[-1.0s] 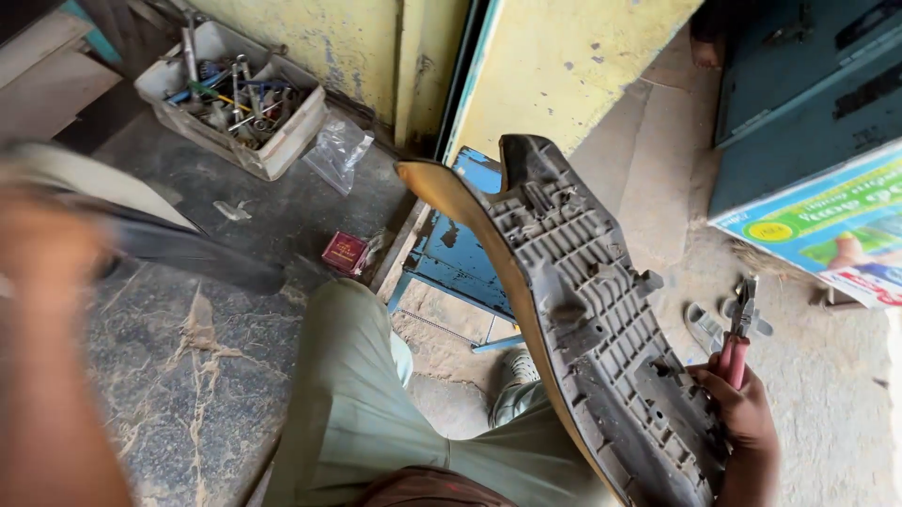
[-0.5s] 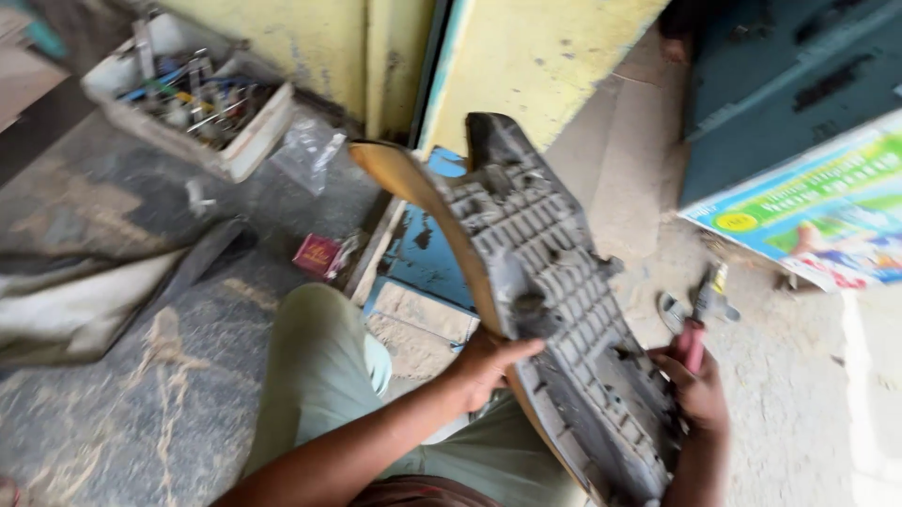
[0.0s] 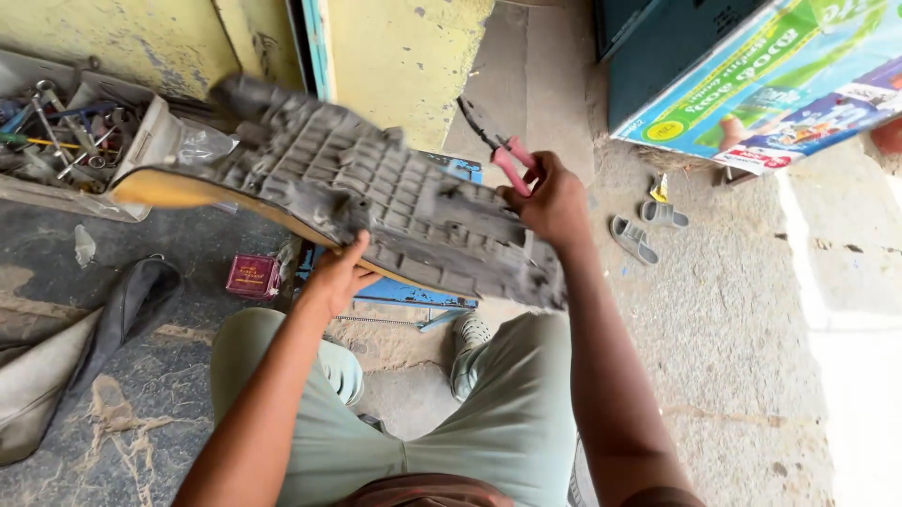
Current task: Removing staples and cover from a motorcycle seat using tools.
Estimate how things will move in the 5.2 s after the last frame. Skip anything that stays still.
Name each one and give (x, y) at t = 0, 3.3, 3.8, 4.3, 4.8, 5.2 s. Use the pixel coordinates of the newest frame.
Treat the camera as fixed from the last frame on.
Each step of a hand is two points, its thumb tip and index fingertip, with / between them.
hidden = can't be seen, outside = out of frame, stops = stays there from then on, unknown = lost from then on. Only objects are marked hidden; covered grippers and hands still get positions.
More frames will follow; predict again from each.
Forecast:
motorcycle seat with ribbed grey plastic base: (364, 200) (393, 135) (327, 101) stops
red-handled pliers: (505, 151) hidden hidden hidden (417, 89) (417, 89)
long yellow screwdriver with green handle: hidden (85, 87) (357, 97) (376, 86) (369, 57) (382, 72)
crumpled whitish scrap: hidden (70, 105) (371, 113) (403, 83) hidden hidden
left hand: (363, 239)/(372, 241) (73, 110)/(88, 122) (365, 137)/(371, 115) (383, 125)/(392, 101) (376, 101)/(381, 81) (380, 107)/(386, 90)
right hand: (506, 193)/(528, 166) (466, 156)/(480, 127) (406, 133)/(402, 109) (423, 85)/(415, 91) (651, 123)/(653, 104) (653, 241)/(680, 226)

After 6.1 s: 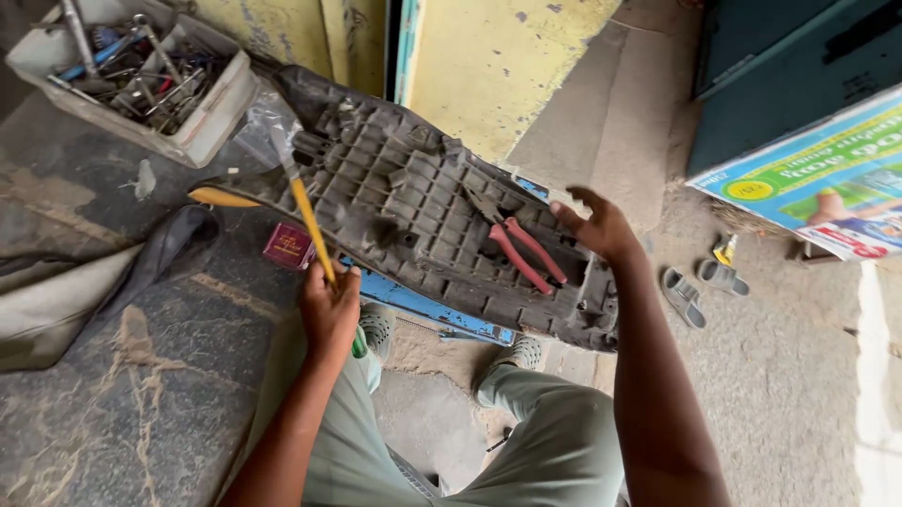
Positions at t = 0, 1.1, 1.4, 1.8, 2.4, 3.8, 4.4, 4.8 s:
motorcycle seat with ribbed grey plastic base: (420, 211) (465, 239) (465, 225) (494, 240) (439, 199) (417, 202) (402, 199) (401, 199)
long yellow screwdriver with green handle: (317, 242) (595, 352) (611, 423) (636, 416) (672, 420) (681, 353) (669, 348) (611, 390)
left hand: (363, 273)/(352, 268) (547, 274)/(554, 247) (558, 280)/(560, 258) (643, 327)/(650, 350) (609, 322)/(591, 315) (606, 317)/(603, 321) (611, 316)/(605, 318) (613, 321)/(601, 325)
right hand: (553, 213)/(570, 189) (580, 379)/(584, 366) (630, 501)/(634, 463) (630, 502)/(652, 472) (702, 470)/(697, 451) (692, 354)/(686, 358) (596, 347)/(597, 348) (608, 348)/(600, 375)

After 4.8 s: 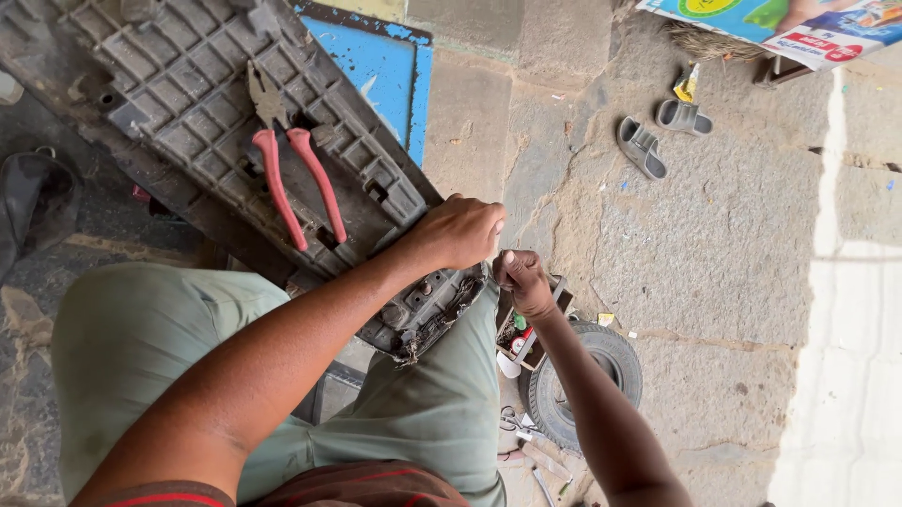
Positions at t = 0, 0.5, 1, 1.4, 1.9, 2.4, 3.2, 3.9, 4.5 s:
motorcycle seat with ribbed grey plastic base: (218, 113) (208, 46) (208, 46) (208, 46) (208, 46) (208, 46) (213, 37) (222, 56) (212, 42)
long yellow screwdriver with green handle: (513, 299) (584, 318) (538, 351) (508, 374) (507, 335) (491, 374) (504, 418) (506, 387) (494, 381)
left hand: (497, 224)/(486, 230) (492, 248)/(509, 231) (540, 222)/(536, 211) (567, 214)/(570, 210) (514, 151)/(512, 126) (341, 295)/(344, 291) (430, 268)/(417, 268) (436, 255)/(425, 251) (440, 254)/(430, 249)
right hand: (505, 253)/(502, 283) (515, 248)/(521, 278) (555, 252)/(539, 283) (531, 286)/(525, 308) (499, 288)/(493, 298) (484, 295)/(471, 296) (515, 379)/(516, 356) (492, 374)/(482, 338) (479, 369)/(469, 331)

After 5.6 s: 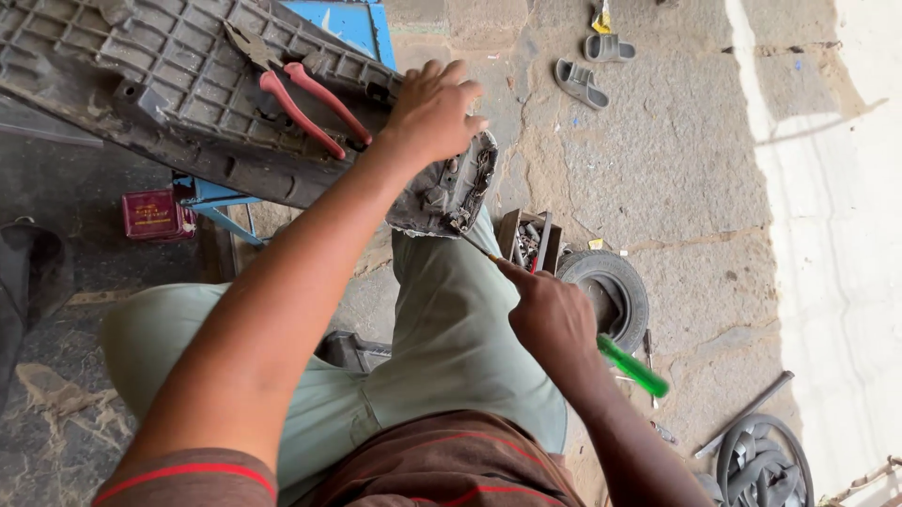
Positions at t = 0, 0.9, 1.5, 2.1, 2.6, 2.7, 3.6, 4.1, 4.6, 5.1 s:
motorcycle seat with ribbed grey plastic base: (204, 77) (205, 67) (207, 66) (195, 80) (200, 70) (202, 70) (218, 77) (222, 79) stops
long yellow screwdriver with green handle: (550, 303) (514, 280) (520, 290) (557, 281) (559, 310) (563, 308) (567, 303) stops
left hand: (480, 130)/(468, 107) (479, 134)/(443, 131) (479, 129)/(443, 129) (484, 176)/(476, 161) (466, 200)/(459, 206) (465, 184)/(464, 187) (469, 157)/(463, 159) (495, 181)/(489, 175) stops
right hand: (534, 301)/(500, 258) (522, 294)/(505, 270) (517, 297)/(490, 260) (554, 263)/(544, 242) (548, 302)/(539, 276) (547, 298)/(538, 273) stops

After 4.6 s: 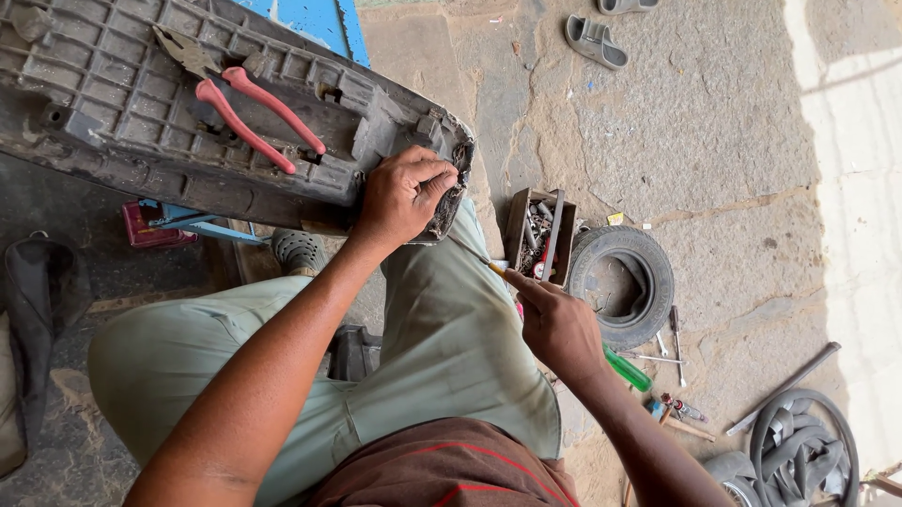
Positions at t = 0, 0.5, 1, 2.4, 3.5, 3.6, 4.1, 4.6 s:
motorcycle seat with ribbed grey plastic base: (148, 87) (146, 90) (147, 93) (131, 85) (101, 101) (98, 106) (112, 89) (111, 87)
long yellow screwdriver with green handle: (544, 307) (547, 308) (551, 303) (528, 296) (492, 294) (491, 293) (480, 286) (524, 301)
left hand: (455, 174)/(451, 170) (455, 173)/(451, 170) (454, 172)/(450, 169) (445, 167)/(439, 164) (433, 154)/(429, 150) stops
right hand: (524, 298)/(507, 270) (525, 298)/(507, 269) (531, 295)/(509, 264) (513, 296)/(482, 252) (493, 294)/(478, 260) (489, 289)/(474, 261) (478, 283)/(464, 261) (498, 285)/(469, 250)

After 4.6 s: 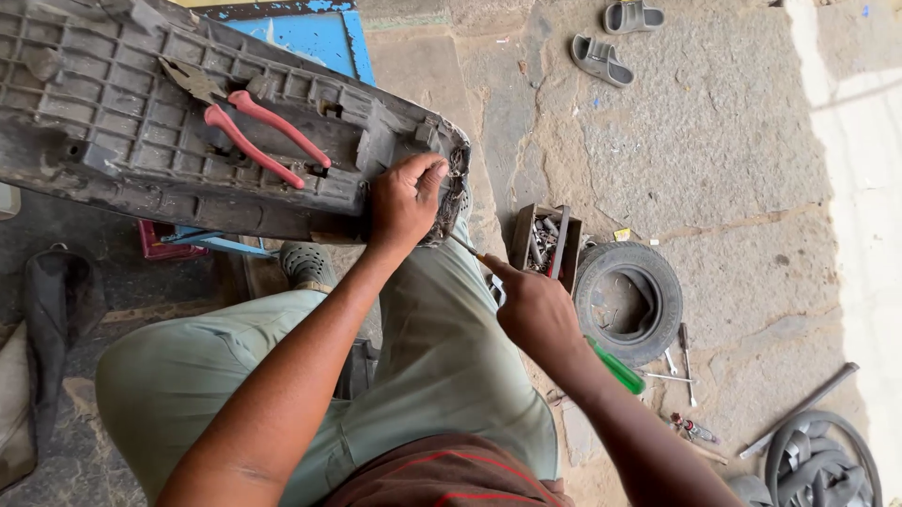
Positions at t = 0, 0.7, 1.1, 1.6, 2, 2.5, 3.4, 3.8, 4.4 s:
motorcycle seat with ribbed grey plastic base: (155, 113) (139, 125) (140, 116) (138, 120) (137, 123) (140, 116) (146, 127) (148, 122) (153, 122)
long yellow screwdriver with green handle: (540, 307) (495, 279) (523, 299) (555, 258) (489, 272) (568, 233) (495, 283) (500, 298) (543, 315)
left hand: (446, 163)/(441, 160) (444, 159)/(440, 159) (441, 162)/(438, 161) (440, 163)/(437, 161) (439, 159)/(436, 156) (440, 162)/(439, 163) (427, 240)/(418, 236) (438, 238)/(426, 232) (432, 243)/(424, 237)
right hand: (513, 292)/(485, 257) (499, 294)/(476, 257) (511, 292)/(483, 257) (531, 270)/(486, 243) (488, 270)/(463, 244) (512, 238)/(478, 230) (495, 289)/(476, 272) (494, 301)/(479, 280) (519, 302)/(498, 271)

